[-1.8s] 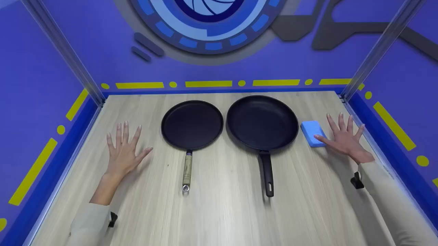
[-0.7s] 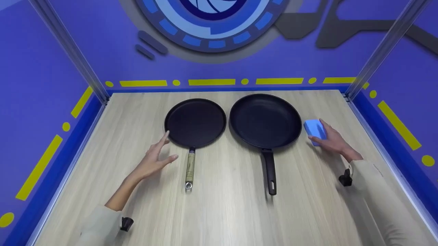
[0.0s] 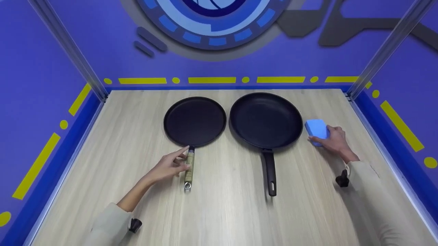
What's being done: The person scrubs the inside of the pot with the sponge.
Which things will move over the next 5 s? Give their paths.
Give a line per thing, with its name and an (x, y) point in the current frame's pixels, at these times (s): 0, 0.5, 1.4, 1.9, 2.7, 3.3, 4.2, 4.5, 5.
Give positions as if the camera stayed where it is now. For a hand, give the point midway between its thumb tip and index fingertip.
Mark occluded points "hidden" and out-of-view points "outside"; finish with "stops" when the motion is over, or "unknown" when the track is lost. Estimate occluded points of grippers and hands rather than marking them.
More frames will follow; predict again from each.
blue sponge: (317, 131) (319, 128) (285, 103) (252, 101) (223, 112) (203, 131) (201, 134) stops
left hand: (191, 159) (194, 162) (195, 163) stops
right hand: (321, 134) (324, 132) (290, 107) (256, 105) (229, 114) (208, 137) stops

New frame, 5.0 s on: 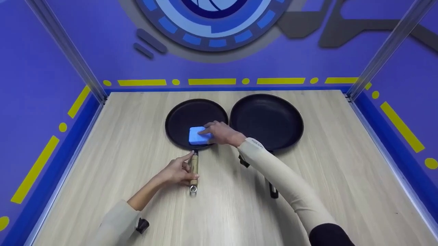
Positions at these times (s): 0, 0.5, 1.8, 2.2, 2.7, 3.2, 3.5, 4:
blue sponge: (200, 136) (190, 138) (178, 128) (177, 121) (185, 111) (205, 109) (206, 109) (211, 114)
right hand: (206, 140) (197, 142) (184, 135) (184, 127) (190, 117) (208, 118) (209, 115) (213, 122)

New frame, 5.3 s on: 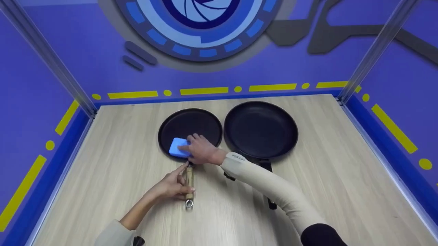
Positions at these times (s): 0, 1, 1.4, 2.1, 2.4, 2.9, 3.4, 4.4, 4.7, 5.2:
blue sponge: (181, 148) (191, 149) (194, 148) (176, 146) (170, 138) (176, 122) (196, 118) (201, 133) (193, 141) (173, 143)
right hand: (187, 155) (198, 153) (202, 151) (181, 153) (174, 144) (178, 128) (197, 124) (204, 141) (197, 149) (177, 149)

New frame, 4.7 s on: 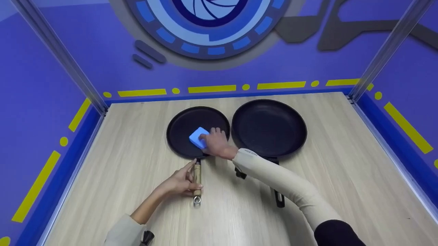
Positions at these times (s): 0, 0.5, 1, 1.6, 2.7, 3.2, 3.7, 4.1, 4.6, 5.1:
blue sponge: (201, 139) (181, 140) (190, 118) (191, 118) (182, 140) (185, 121) (205, 116) (202, 119) (185, 141) (195, 146)
right hand: (204, 146) (185, 146) (191, 125) (192, 124) (187, 146) (189, 127) (206, 122) (203, 125) (191, 147) (200, 153)

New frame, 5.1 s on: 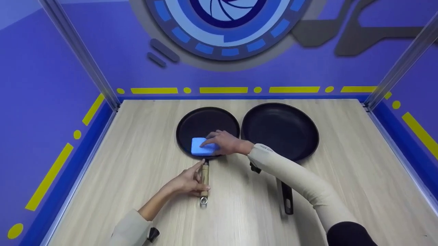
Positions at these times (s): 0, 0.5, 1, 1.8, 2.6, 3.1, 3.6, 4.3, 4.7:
blue sponge: (204, 146) (202, 132) (219, 118) (212, 130) (207, 147) (217, 130) (221, 120) (219, 131) (204, 140)
right hand: (209, 154) (206, 139) (220, 126) (217, 139) (215, 153) (223, 136) (227, 127) (223, 141) (209, 151)

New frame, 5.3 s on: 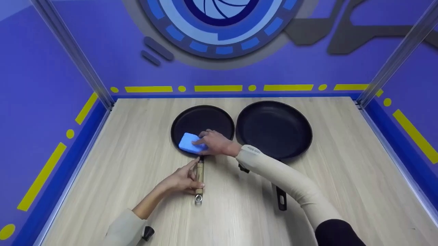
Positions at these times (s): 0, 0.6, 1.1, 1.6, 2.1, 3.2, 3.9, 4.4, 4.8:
blue sponge: (192, 143) (214, 135) (216, 126) (213, 116) (217, 124) (255, 119) (272, 132) (271, 134) (261, 134)
left hand: (204, 173) (204, 173) (204, 173) (203, 173) (204, 174) (220, 167) (268, 176) (284, 182) (287, 180)
right hand: (199, 151) (220, 139) (223, 128) (219, 123) (222, 132) (260, 126) (275, 136) (274, 139) (262, 140)

